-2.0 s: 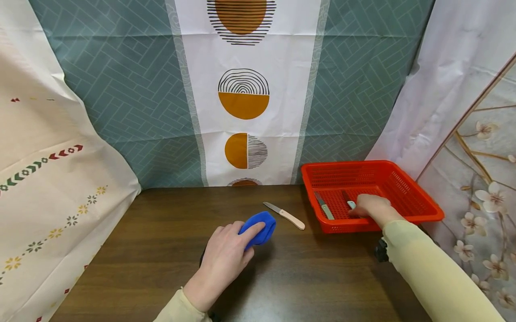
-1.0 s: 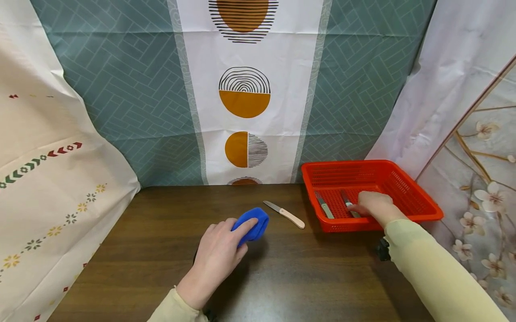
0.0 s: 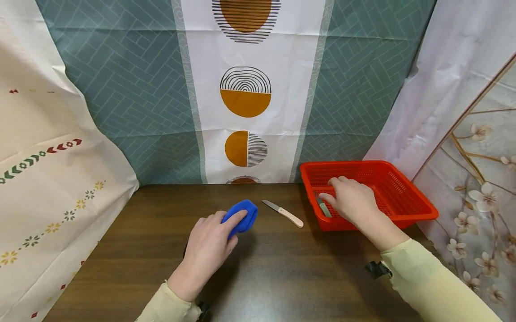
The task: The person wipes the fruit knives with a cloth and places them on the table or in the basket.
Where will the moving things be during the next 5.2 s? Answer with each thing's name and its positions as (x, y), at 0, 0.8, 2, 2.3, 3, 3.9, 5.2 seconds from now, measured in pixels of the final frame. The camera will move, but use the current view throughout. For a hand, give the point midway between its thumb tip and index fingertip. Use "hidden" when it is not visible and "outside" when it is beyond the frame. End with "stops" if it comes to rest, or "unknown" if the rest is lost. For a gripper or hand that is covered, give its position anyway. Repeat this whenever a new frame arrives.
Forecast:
fruit knife with cream handle: (283, 213) (283, 213) (282, 211) (283, 211) (282, 212) (282, 219) (273, 220)
right hand: (325, 193) (284, 221) (288, 227) (289, 225) (291, 224) (290, 229) (282, 231)

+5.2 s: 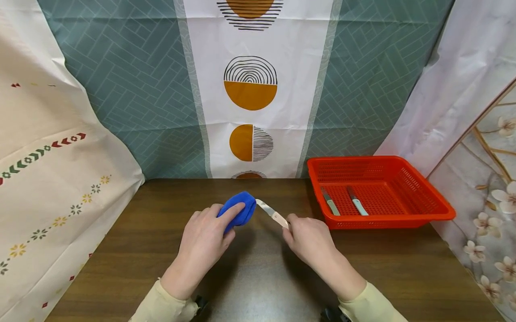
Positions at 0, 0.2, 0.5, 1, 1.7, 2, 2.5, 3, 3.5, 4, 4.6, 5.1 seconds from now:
blue cloth: (237, 210) (237, 208) (238, 207) (250, 217) (251, 219) (246, 216) (238, 210) (230, 207) (223, 204) (235, 208) (253, 221) (247, 217)
fruit knife with cream handle: (278, 218) (277, 218) (274, 218) (272, 224) (272, 226) (269, 224) (268, 223) (267, 223) (267, 223) (267, 223) (272, 228) (268, 225)
left hand: (236, 217) (236, 216) (238, 217) (248, 225) (249, 228) (246, 225) (236, 219) (229, 214) (222, 210) (235, 217) (251, 230) (246, 227)
right hand: (286, 229) (284, 229) (281, 229) (276, 233) stops

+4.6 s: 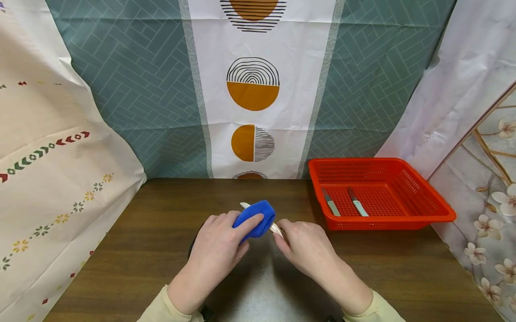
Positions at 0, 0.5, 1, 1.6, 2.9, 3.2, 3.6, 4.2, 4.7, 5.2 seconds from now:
blue cloth: (254, 220) (249, 216) (240, 211) (229, 206) (254, 220) (255, 221) (250, 219) (240, 212) (232, 208) (225, 206)
left hand: (252, 229) (247, 225) (239, 219) (228, 213) (251, 229) (252, 230) (249, 228) (239, 220) (230, 215) (224, 213)

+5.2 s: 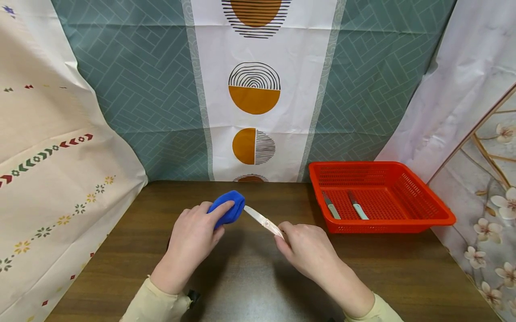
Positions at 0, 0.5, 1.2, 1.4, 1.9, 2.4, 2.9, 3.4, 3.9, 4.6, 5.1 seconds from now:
blue cloth: (227, 208) (223, 207) (226, 205) (226, 205) (228, 206) (240, 212) (252, 220) (254, 221) (248, 218) (238, 211) (230, 208)
fruit knife with cream handle: (268, 224) (273, 221) (276, 216) (277, 216) (275, 215) (275, 216) (276, 224) (275, 225) (271, 224) stops
left hand: (225, 215) (221, 212) (223, 211) (224, 211) (226, 212) (239, 220) (251, 229) (253, 231) (248, 227) (237, 219) (229, 216)
right hand: (277, 236) (281, 233) (284, 227) (284, 226) (281, 225) (281, 227) (278, 232) stops

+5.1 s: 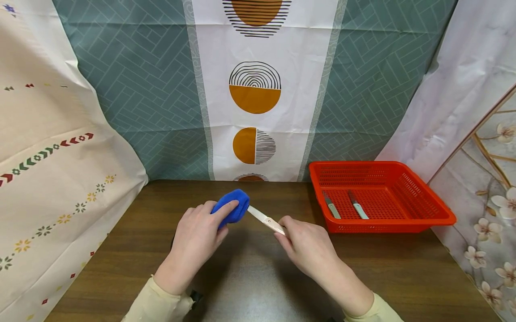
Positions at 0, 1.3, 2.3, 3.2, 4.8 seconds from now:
blue cloth: (231, 207) (255, 222) (242, 214) (227, 206) (252, 220)
left hand: (230, 215) (253, 231) (241, 221) (226, 213) (251, 230)

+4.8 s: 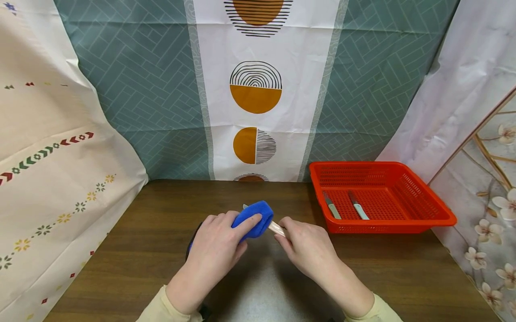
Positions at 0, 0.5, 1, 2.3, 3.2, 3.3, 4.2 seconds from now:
blue cloth: (252, 220) (246, 216) (237, 211) (224, 205) (230, 212) stops
fruit knife with cream handle: (273, 226) (270, 224) hidden (276, 218) (334, 194) (341, 193) (372, 185)
left hand: (251, 230) (245, 225) (237, 218) (223, 210) (228, 218) stops

